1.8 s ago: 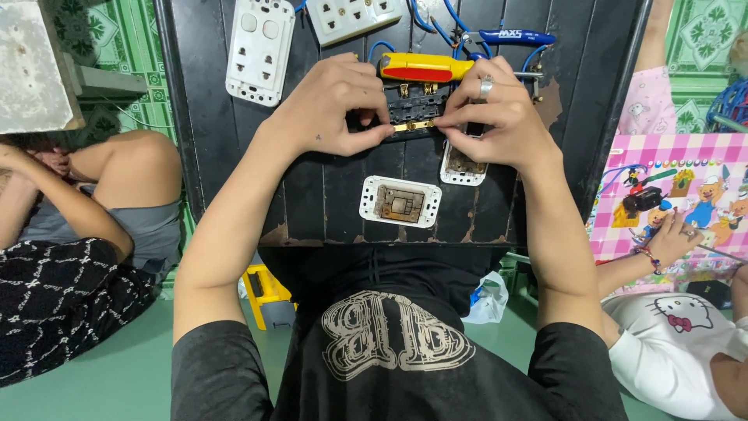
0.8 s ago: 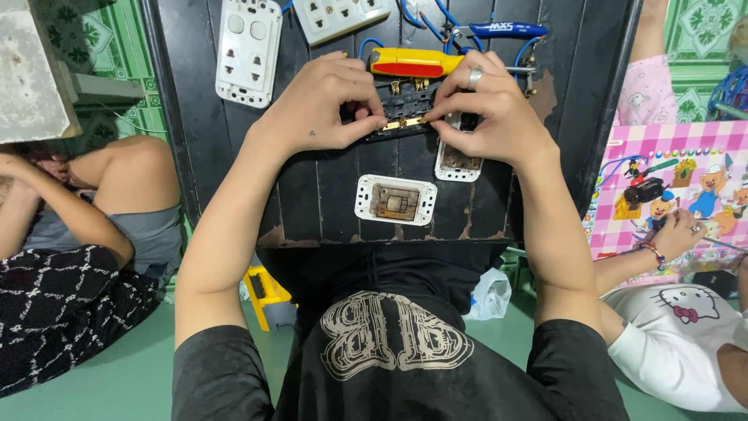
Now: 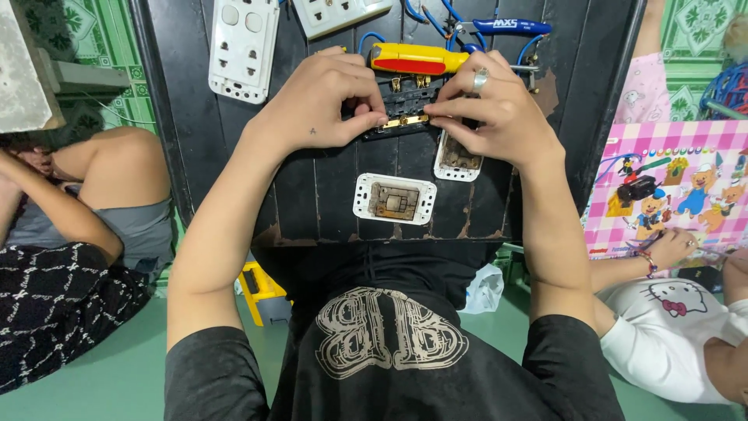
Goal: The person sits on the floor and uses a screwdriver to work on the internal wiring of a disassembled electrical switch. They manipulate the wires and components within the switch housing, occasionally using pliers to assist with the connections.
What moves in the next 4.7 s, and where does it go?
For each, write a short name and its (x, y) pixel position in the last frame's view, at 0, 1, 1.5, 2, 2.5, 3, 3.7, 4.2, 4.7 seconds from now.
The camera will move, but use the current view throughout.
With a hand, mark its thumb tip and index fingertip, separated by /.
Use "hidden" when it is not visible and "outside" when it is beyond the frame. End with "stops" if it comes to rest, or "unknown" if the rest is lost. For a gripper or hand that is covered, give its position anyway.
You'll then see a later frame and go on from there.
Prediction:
left hand: (387, 119)/(376, 119) (394, 127)/(378, 124) (386, 138)/(376, 126) (384, 131)/(380, 123) (394, 128)/(407, 121) (391, 129)/(407, 118) (401, 129)/(412, 116) stops
right hand: (427, 117)/(425, 110) (425, 113)/(435, 115) (425, 117)/(431, 119) (425, 119)/(427, 120) (427, 118)/(424, 117) (427, 114)/(423, 122) (426, 118)/(428, 122) (436, 119)/(438, 125) (433, 127)/(435, 127)

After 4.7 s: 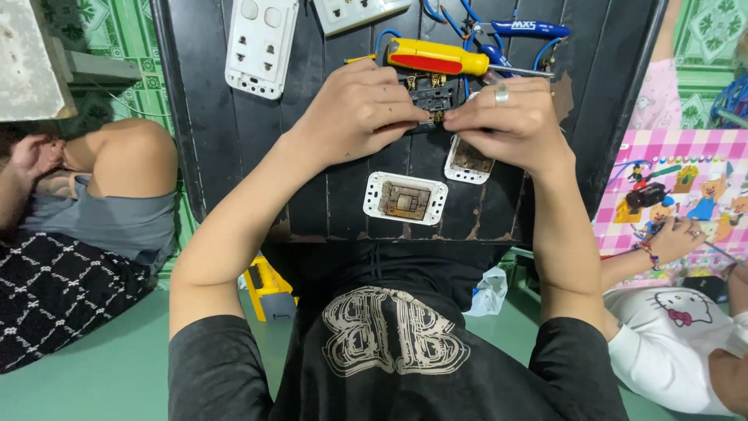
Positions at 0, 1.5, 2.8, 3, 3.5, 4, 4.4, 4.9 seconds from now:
black socket housing: (429, 102) (418, 109) (417, 121) stops
brass contact strip: (432, 117) (415, 122) stops
brass contact strip: (425, 81) (425, 81) (425, 81) (433, 96) (429, 108) (424, 107) stops
left hand: (415, 123)/(425, 113) (398, 127)/(388, 126) (370, 72)/(391, 78) (392, 100)/(398, 102) (401, 117)/(398, 121) (399, 120)/(399, 110) (397, 119)/(394, 110) (395, 120)/(392, 112)
right hand: (448, 126)/(450, 127) (446, 123)/(444, 136) (472, 84)/(475, 90) (472, 87)/(472, 90) (456, 100)/(457, 106) (448, 103)/(454, 94) stops

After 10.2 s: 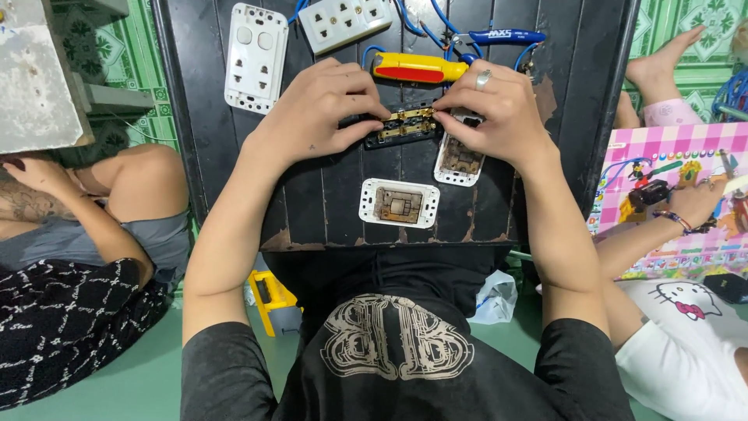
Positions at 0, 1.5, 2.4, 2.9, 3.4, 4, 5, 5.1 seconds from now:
left hand: (382, 124)/(381, 116) (375, 124)/(381, 117) (384, 106)/(389, 91) (390, 96)/(388, 86) (383, 124)/(381, 118) (381, 127)/(383, 118) (371, 125)/(386, 125) (370, 124)/(387, 124)
right hand: (431, 109)/(436, 108) (429, 107)/(434, 106) (438, 107)/(442, 108) (439, 114)/(442, 110) (435, 108)/(437, 108) (458, 93)/(437, 85) (429, 110)/(431, 108) (429, 110)/(431, 108)

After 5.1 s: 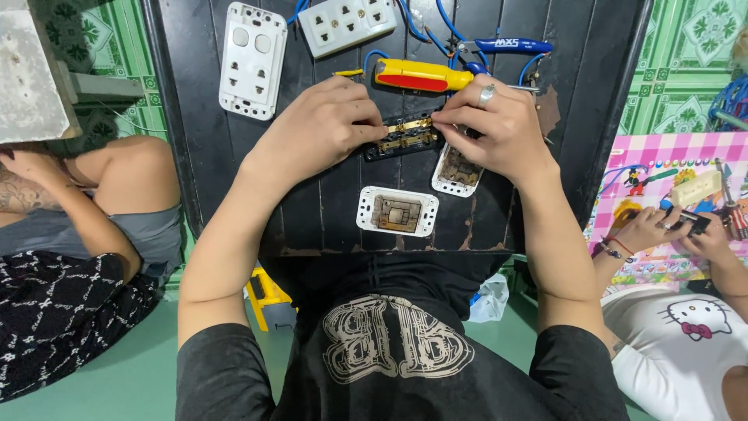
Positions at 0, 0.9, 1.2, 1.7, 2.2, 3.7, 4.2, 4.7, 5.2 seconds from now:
black socket housing: (402, 137) (405, 138) (405, 138) (399, 139) (412, 136) (419, 174) (419, 166) (424, 157) (414, 143)
brass contact strip: (403, 143) (403, 143) (403, 143) (403, 143) (413, 138) hidden hidden hidden (414, 154)
brass contact strip: (409, 125) (417, 124) (415, 125) (414, 126) (418, 129) hidden hidden hidden (427, 134)
left hand: (370, 130)/(388, 131) (360, 125)/(406, 122) (362, 132)/(405, 128) (389, 178)/(398, 131) (394, 154)/(406, 126) (377, 205)/(383, 200) (388, 187)/(392, 189) (408, 160)/(427, 144) (401, 141)/(423, 124)
right hand: (432, 120)/(435, 118) (429, 124)/(434, 118) (426, 119)/(429, 107) (431, 130)/(434, 119) (428, 151)/(429, 113) (442, 187)/(449, 195) (445, 187)/(448, 190) (450, 180)/(441, 178) (450, 140)/(446, 142)

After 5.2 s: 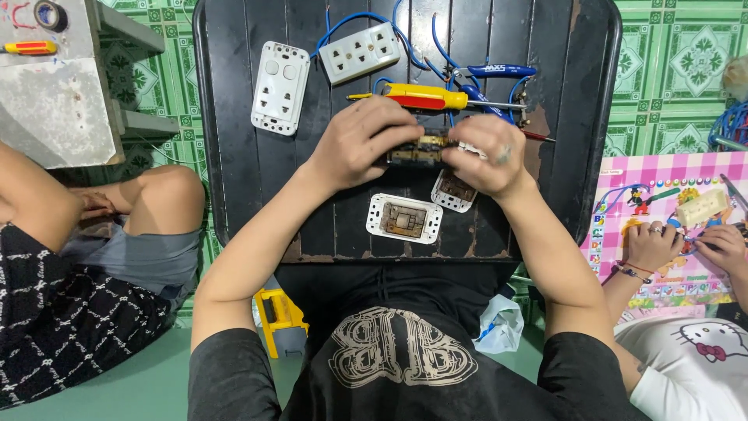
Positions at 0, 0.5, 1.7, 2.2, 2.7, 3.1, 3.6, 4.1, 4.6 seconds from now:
brass contact strip: (428, 141) (416, 142) (415, 136) (412, 136) (413, 137) (415, 134) stops
left hand: (404, 145)/(423, 131) (395, 170)/(401, 135) (394, 167)/(401, 136) (392, 165)/(402, 131) (394, 165)/(400, 134) (393, 163)/(404, 132) (396, 161)/(403, 140) stops
right hand: (449, 148)/(445, 150) (449, 133)/(431, 129) (430, 133)/(432, 133) (428, 134)/(430, 134) (424, 134)/(425, 137) (427, 131)/(427, 138) (435, 130)/(431, 137) (439, 127)/(433, 134) (434, 127)/(432, 129)

